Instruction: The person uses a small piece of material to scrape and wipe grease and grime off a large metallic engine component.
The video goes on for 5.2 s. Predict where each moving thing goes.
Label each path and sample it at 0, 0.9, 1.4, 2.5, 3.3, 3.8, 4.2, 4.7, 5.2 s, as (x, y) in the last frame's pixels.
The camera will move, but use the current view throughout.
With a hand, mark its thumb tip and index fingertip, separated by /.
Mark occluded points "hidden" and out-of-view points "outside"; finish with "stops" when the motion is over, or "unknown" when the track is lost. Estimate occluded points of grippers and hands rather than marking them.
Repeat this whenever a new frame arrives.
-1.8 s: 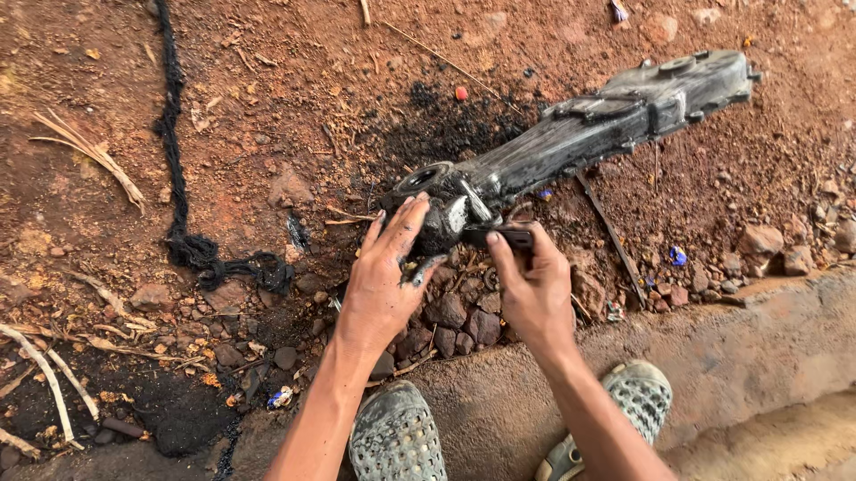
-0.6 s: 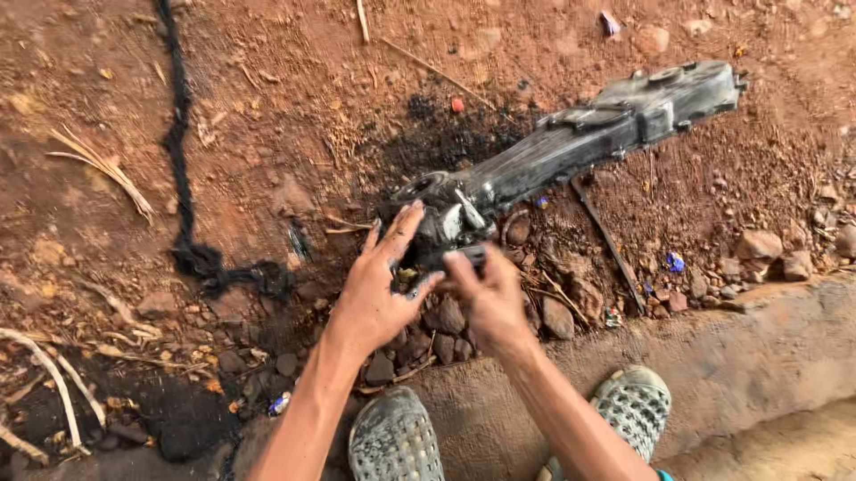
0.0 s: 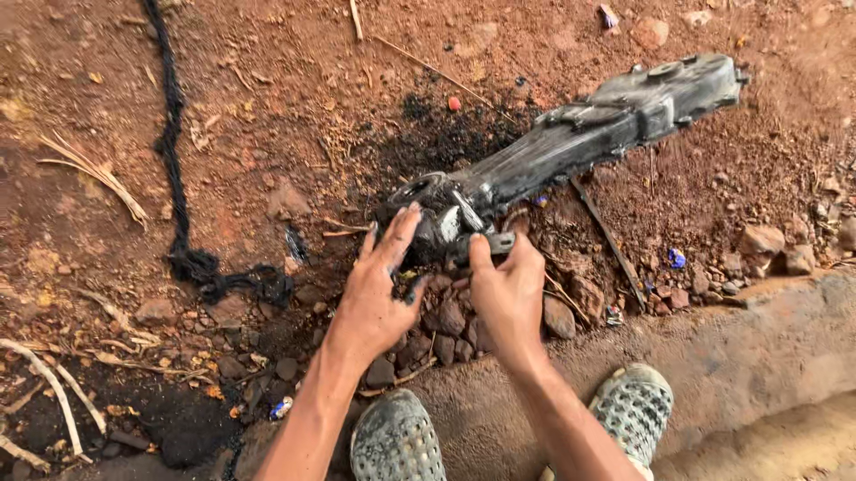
small flat metal scraper: (487, 246) (484, 250) (483, 251) (477, 252) (472, 257) (493, 230) (488, 240) (493, 234) (519, 228)
right hand: (477, 238)/(477, 252) (482, 250)/(476, 260) (478, 251)/(472, 262) (478, 245)/(465, 255) (474, 249)/(455, 257) (476, 238)/(479, 245) (473, 235)/(472, 243) (497, 231)/(492, 226) (528, 219)/(516, 224)

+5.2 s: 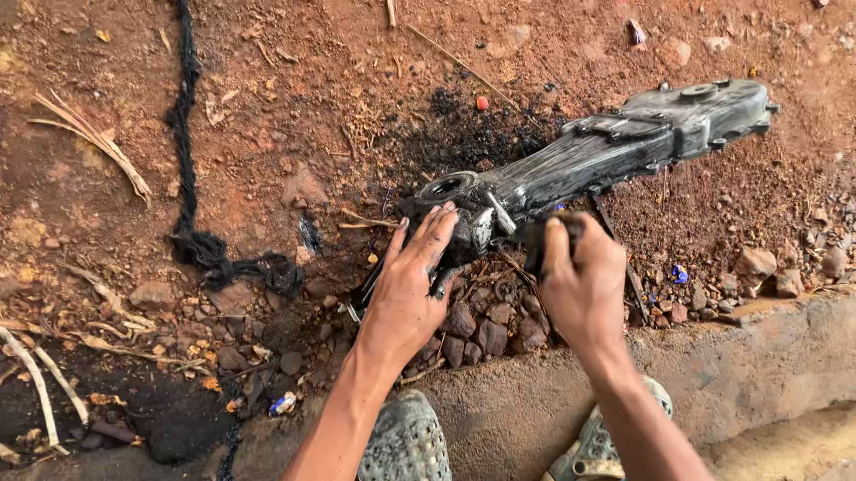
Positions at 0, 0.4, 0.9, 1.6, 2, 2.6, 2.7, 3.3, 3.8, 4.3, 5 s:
small flat metal scraper: (548, 234) (528, 232) (535, 263) (545, 251) (523, 261) (539, 252) (529, 251) (529, 261) (564, 247) (536, 248) (542, 245)
right hand: (559, 226)/(545, 230) (535, 224)/(526, 243) (524, 267)/(527, 257) (530, 261)/(533, 260) (515, 262)/(517, 267) (527, 249)/(528, 256) (518, 251)/(523, 257) (513, 260)/(526, 268) (547, 252)/(555, 253) (525, 248)/(536, 249) (524, 242)/(539, 246)

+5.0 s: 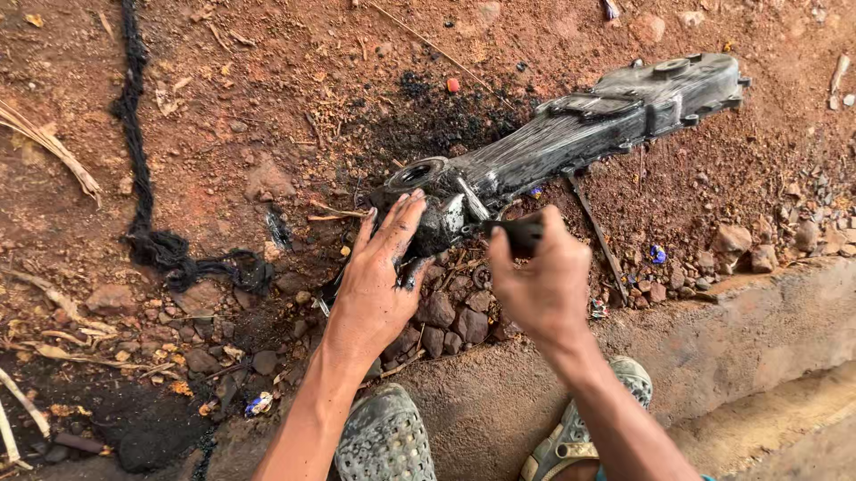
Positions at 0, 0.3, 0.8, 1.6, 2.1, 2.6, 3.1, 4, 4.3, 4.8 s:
large gray metal engine cover: (540, 147) (550, 149) (554, 165) (553, 163) (555, 164) (560, 171) (556, 166) (554, 163) stops
small flat metal scraper: (516, 231) (513, 240) (570, 230) (541, 235) (543, 232) (599, 215) (548, 218) (545, 222) (567, 204) (520, 207)
left hand: (428, 268)/(423, 194) (443, 267)/(429, 193) (463, 287)/(459, 228) (460, 294)/(467, 240) (466, 292)/(470, 243) (460, 292)/(481, 247) (458, 294)/(476, 253) (461, 291)/(475, 253) (448, 289)/(474, 253) (456, 290)/(470, 247)
right hand: (498, 229)/(513, 232) (492, 236)/(508, 232) (558, 235)/(580, 198) (519, 249)/(549, 216) (527, 252)/(531, 240) (585, 227)/(581, 224) (540, 226)/(553, 242) (535, 233)/(540, 233) (559, 213)/(557, 219) (523, 223)/(533, 229)

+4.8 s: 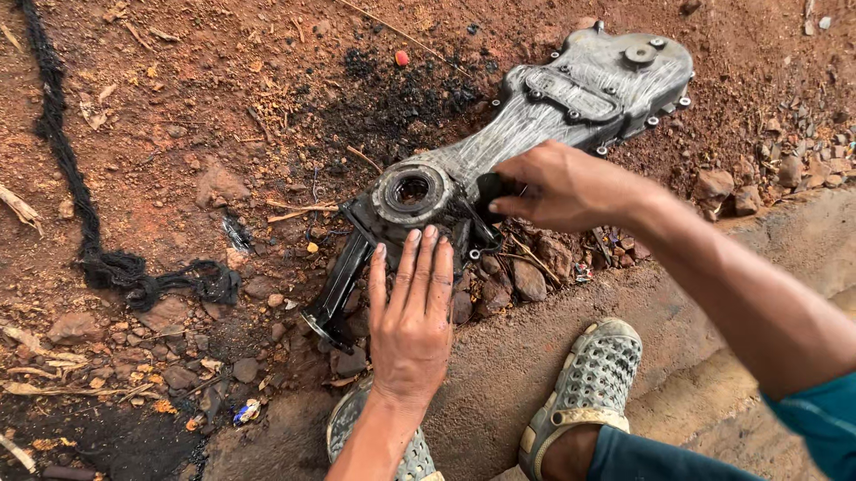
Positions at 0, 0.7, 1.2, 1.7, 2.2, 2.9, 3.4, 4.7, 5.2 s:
small flat metal scraper: (492, 190) (506, 197) (504, 201) (510, 187) (518, 215) (513, 189) (511, 210) (503, 225) (512, 214)
right hand: (497, 206)/(508, 211) (512, 212)/(515, 218) (517, 226)/(502, 220) (514, 215)/(511, 174) (527, 239)/(525, 213) (515, 210)/(522, 192) (512, 229)/(516, 216) (513, 239)/(514, 235) (516, 228)/(512, 228)

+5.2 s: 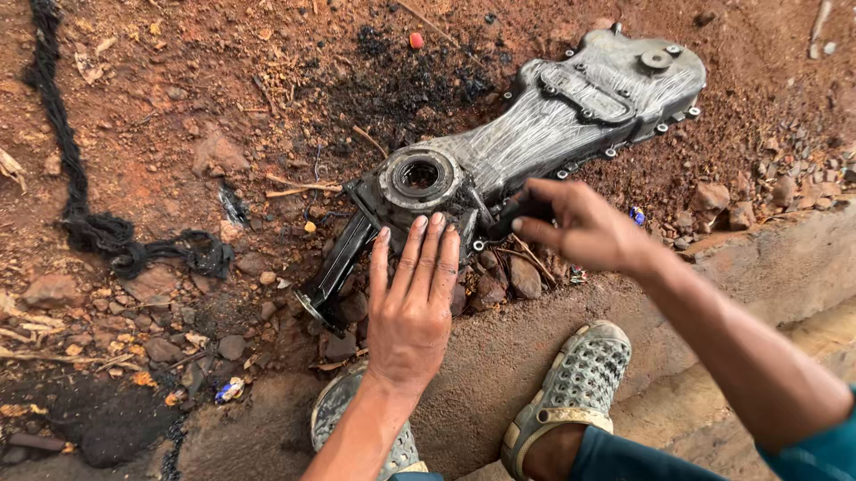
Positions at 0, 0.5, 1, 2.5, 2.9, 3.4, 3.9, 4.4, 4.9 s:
small flat metal scraper: (519, 214) (493, 218) (508, 228) (504, 231) (516, 217) (514, 224) (492, 234) (500, 243) (478, 256)
left hand: (446, 270)/(453, 229) (439, 269)/(450, 225) (441, 271)/(455, 230) (447, 264)/(457, 222) (441, 261)/(449, 220) (432, 256)/(446, 216) (434, 261)/(443, 221) stops
right hand: (522, 228)/(517, 228) (503, 231)/(502, 220) (517, 232)/(509, 233) (497, 240)/(512, 255) (521, 224)/(529, 250) (517, 228)/(527, 252) (483, 239)/(497, 259) (488, 243)/(497, 271) (482, 253)/(481, 279)

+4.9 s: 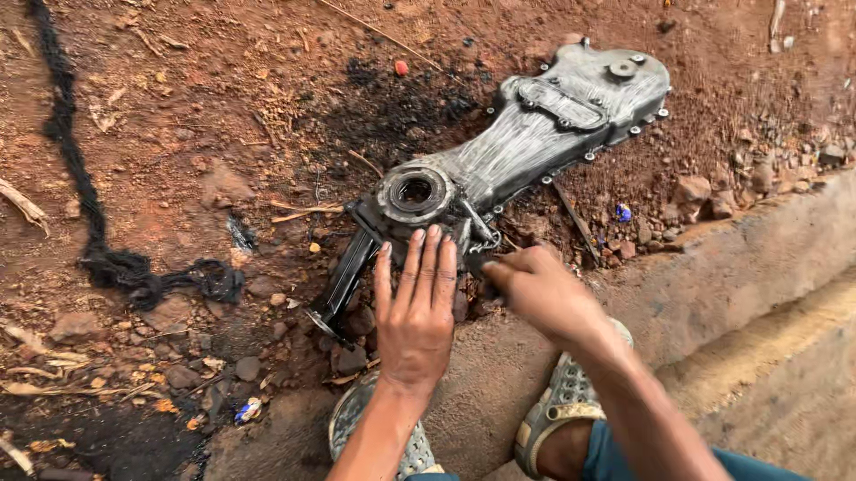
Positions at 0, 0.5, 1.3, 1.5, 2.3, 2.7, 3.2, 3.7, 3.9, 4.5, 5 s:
large gray metal engine cover: (508, 147) (499, 147) (505, 145) (503, 145) (509, 141) (497, 123) (488, 112) stops
small flat metal scraper: (483, 265) (481, 244) (494, 240) (494, 237) (478, 243) (485, 209) (450, 150) (428, 165) (437, 167) (426, 236) (428, 242)
left hand: (442, 277)/(445, 238) (452, 273)/(454, 241) (452, 276)/(457, 242) (449, 276)/(456, 242) (433, 268)/(430, 221) (410, 242)/(383, 179) (406, 238)/(378, 172) (409, 241)/(379, 176) (409, 246)/(382, 178) (399, 241)/(376, 173) (399, 238)/(375, 170)
right hand: (486, 261)/(488, 286) (483, 262)/(492, 264) (507, 253)/(508, 250) (506, 248)/(496, 243) (486, 256)/(489, 257) (478, 219)/(492, 214) (445, 150)/(448, 157) (426, 156)/(431, 165) (440, 159)/(443, 170) (440, 264)/(431, 228) (421, 250)/(432, 230)

